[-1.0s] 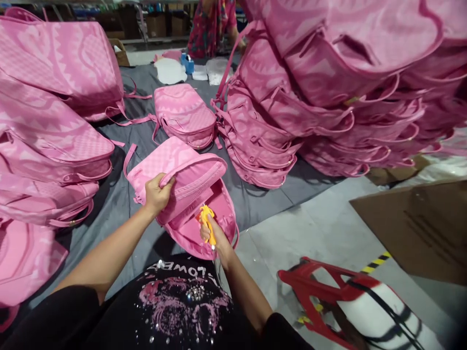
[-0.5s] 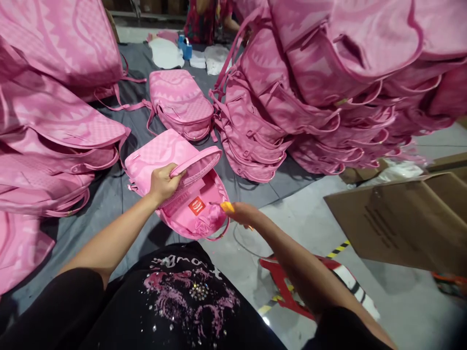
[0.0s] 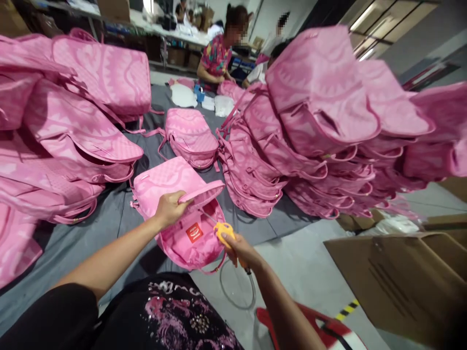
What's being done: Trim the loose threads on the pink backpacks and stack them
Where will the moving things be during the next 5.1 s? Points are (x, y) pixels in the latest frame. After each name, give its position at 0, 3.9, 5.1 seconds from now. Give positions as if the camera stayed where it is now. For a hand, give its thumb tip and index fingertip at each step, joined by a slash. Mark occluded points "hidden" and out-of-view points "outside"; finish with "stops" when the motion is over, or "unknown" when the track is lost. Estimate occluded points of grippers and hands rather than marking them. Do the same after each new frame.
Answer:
yellow thread trimming tool: (225, 234) (217, 215) (199, 174)
pink patterned backpack: (180, 211) (198, 112) (198, 112)
pink patterned backpack: (80, 128) (177, 215) (180, 209)
left hand: (189, 198)/(186, 203) (146, 247)/(150, 261) (142, 213)/(152, 214)
right hand: (223, 233)/(229, 246) (212, 220)/(214, 220) (193, 188)/(198, 185)

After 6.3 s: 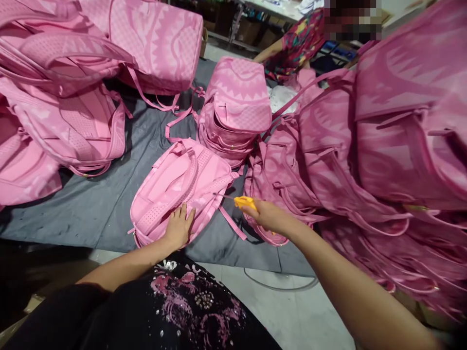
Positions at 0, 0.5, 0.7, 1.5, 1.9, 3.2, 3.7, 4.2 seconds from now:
yellow thread trimming tool: (245, 203) (248, 198) (231, 227) (189, 257) (187, 245) (172, 282) (168, 276) (165, 270)
pink patterned backpack: (182, 193) (181, 192) (181, 192) (177, 194) (176, 197) (183, 196) (181, 202) (174, 194)
left hand: (190, 231)/(194, 210) (183, 210)/(183, 207) (181, 207)/(183, 209) (143, 196)/(144, 195) (151, 197)/(156, 195) (159, 212)/(161, 206) (172, 237)/(192, 230) (152, 225)/(148, 194)
right hand: (242, 206)/(247, 206) (236, 210)/(242, 210) (225, 231)/(230, 230) (191, 267)/(195, 260) (186, 252)/(190, 248) (164, 287)/(168, 287) unknown

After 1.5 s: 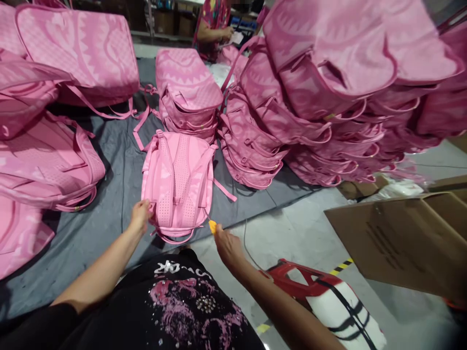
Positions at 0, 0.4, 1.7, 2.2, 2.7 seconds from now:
yellow thread trimming tool: (213, 227) (206, 221) (210, 253) (205, 249) (201, 245)
left hand: (149, 198)/(150, 197) (156, 196)/(160, 193) (172, 202)/(170, 199) (191, 222)/(204, 206) (178, 207)/(159, 188)
right hand: (218, 233)/(218, 228) (208, 227)/(210, 222) (206, 259)/(209, 259) unknown

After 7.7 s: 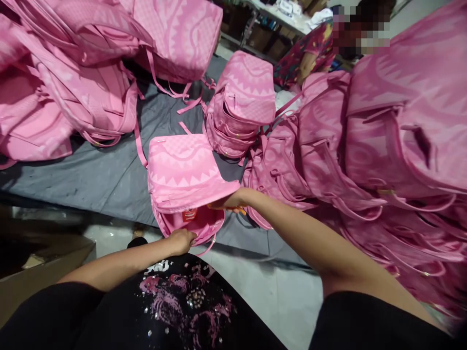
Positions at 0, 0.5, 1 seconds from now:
yellow thread trimming tool: hidden (255, 242) (234, 219)

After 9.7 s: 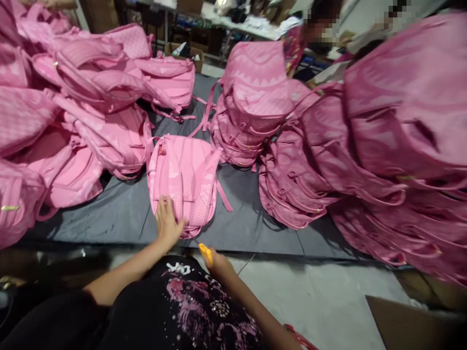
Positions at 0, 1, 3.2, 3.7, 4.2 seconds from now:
yellow thread trimming tool: (207, 253) (218, 256) hidden (239, 226) hidden
pink patterned backpack: (182, 183) (207, 188) (212, 200) (211, 197) (217, 191)
left hand: (183, 215)/(176, 199) (197, 236)/(199, 236) (195, 172)/(185, 184) (214, 178)/(206, 188) (219, 166)/(206, 174)
right hand: (203, 256)/(202, 256) (217, 259)/(216, 256) unknown

